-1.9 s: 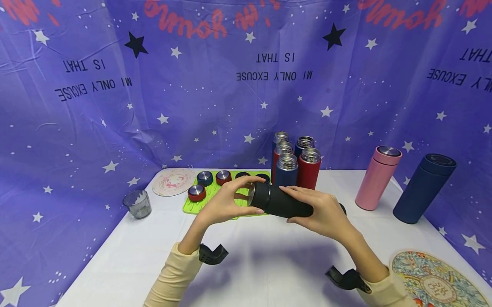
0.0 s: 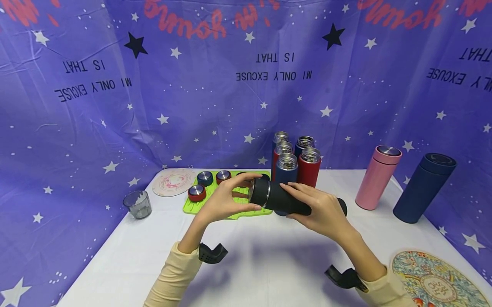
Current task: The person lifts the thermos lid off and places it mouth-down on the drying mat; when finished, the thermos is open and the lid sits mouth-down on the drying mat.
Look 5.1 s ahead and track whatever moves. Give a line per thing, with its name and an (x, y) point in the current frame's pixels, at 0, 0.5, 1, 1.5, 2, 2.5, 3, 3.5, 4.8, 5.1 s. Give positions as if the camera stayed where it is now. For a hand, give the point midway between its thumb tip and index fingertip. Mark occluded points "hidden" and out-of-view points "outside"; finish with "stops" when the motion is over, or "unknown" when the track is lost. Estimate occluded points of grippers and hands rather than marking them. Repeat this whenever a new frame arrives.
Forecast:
black thermos body: (302, 203) (298, 207) (300, 202) (296, 197) (298, 195) (307, 192) (312, 191) (312, 189) (309, 193) (309, 195)
black thermos lid with steel top: (259, 192) (258, 197) (255, 187) (246, 181) (241, 183) (229, 187) (221, 190) (219, 192) stops
left hand: (259, 192) (259, 199) (255, 189) (247, 182) (242, 184) (231, 187) (222, 189) (220, 191) (214, 195) (209, 202)
right hand: (284, 203) (284, 207) (286, 202) (290, 196) (296, 188) (310, 183) (316, 182) (315, 181) (313, 185) (312, 186)

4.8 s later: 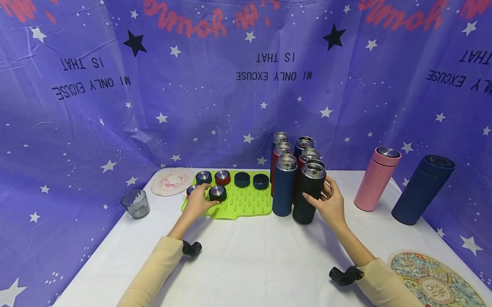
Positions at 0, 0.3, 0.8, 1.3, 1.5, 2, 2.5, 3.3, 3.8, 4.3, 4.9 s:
pink thermos body: (374, 185) (374, 185) (374, 185) (374, 185) (374, 185) (374, 185) (374, 185) (372, 190) (362, 196) (345, 209) (306, 212)
pink thermos lid with steel top: (387, 156) (387, 156) (387, 156) (387, 156) (387, 156) (387, 156) (387, 157) (384, 159) (375, 160) (350, 168) (303, 172)
left hand: (213, 195) (208, 202) (208, 209) stops
right hand: (312, 185) (312, 187) (314, 188) (351, 182) (370, 178) (388, 173) (383, 173) (377, 177) (369, 183) (348, 196) (306, 199)

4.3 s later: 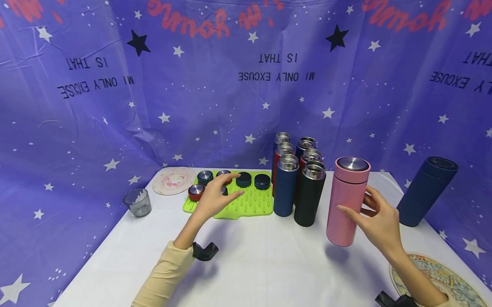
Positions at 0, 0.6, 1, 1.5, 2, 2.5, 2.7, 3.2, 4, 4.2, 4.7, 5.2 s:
pink thermos body: (346, 209) (307, 211) (287, 213) (283, 220) (291, 215) (289, 213) (286, 207) (295, 222) (292, 214) (293, 215) (301, 221) (296, 215)
pink thermos lid with steel top: (352, 169) (304, 172) (273, 172) (263, 182) (262, 184) (260, 182) (259, 181) (257, 196) (257, 194) (258, 195) (260, 206) (260, 198)
left hand: (240, 184) (258, 176) (260, 173) (262, 181) (261, 183) (262, 182) (260, 182) (264, 199) (261, 194) (262, 195) (264, 210) (264, 200)
right hand: (349, 197) (307, 199) (282, 199) (275, 206) (278, 205) (276, 204) (275, 203) (277, 214) (279, 212) (280, 213) (283, 217) (282, 214)

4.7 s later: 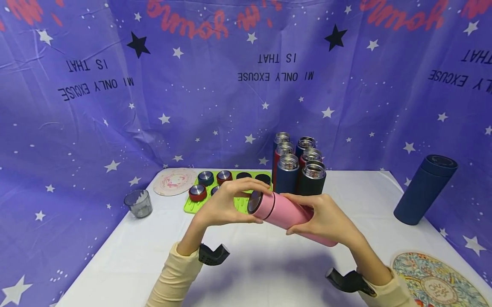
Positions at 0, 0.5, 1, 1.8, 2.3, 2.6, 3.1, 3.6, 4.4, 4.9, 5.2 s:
pink thermos body: (301, 220) (296, 214) (296, 211) (296, 211) (301, 218) (301, 216) (298, 212) (301, 214) (302, 216) (298, 207) (297, 206)
pink thermos lid with steel top: (261, 205) (260, 197) (260, 195) (260, 197) (262, 202) (262, 200) (261, 199) (263, 199) (262, 203) (259, 194) (255, 188)
left hand: (264, 209) (265, 200) (265, 197) (264, 197) (265, 204) (264, 203) (265, 198) (264, 202) (264, 205) (261, 195) (256, 189)
right hand: (283, 217) (282, 213) (283, 211) (283, 211) (284, 214) (284, 212) (284, 212) (285, 212) (285, 213) (287, 209) (288, 208)

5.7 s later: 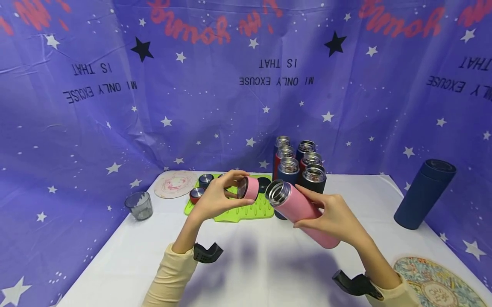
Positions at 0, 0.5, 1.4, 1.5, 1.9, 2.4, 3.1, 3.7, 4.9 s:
pink thermos body: (302, 213) (322, 209) (353, 194) (355, 190) (359, 178) (348, 166) (336, 167) (329, 169) (330, 170)
pink thermos lid with steel top: (248, 188) (242, 193) (240, 197) stops
left hand: (249, 189) (246, 195) (244, 196) (244, 195) (245, 194) (246, 195) (242, 198) (226, 207) (212, 214)
right hand: (295, 208) (320, 202) (357, 184) (360, 181) (363, 169) (353, 159) (339, 160) (332, 163) (352, 173)

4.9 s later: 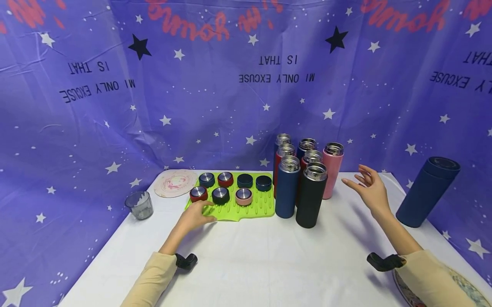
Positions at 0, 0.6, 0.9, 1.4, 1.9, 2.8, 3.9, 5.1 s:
navy thermos with navy lid: (428, 192) (428, 192) (428, 192) (428, 192) (428, 192) (429, 188) (342, 209) (280, 213)
left hand: (213, 213) (213, 213) (213, 213) (213, 214) (212, 215) (213, 211) (243, 191) (264, 189)
right hand: (354, 171) (402, 187) (437, 186) (449, 185) (435, 186) (435, 183) (344, 201) (274, 209)

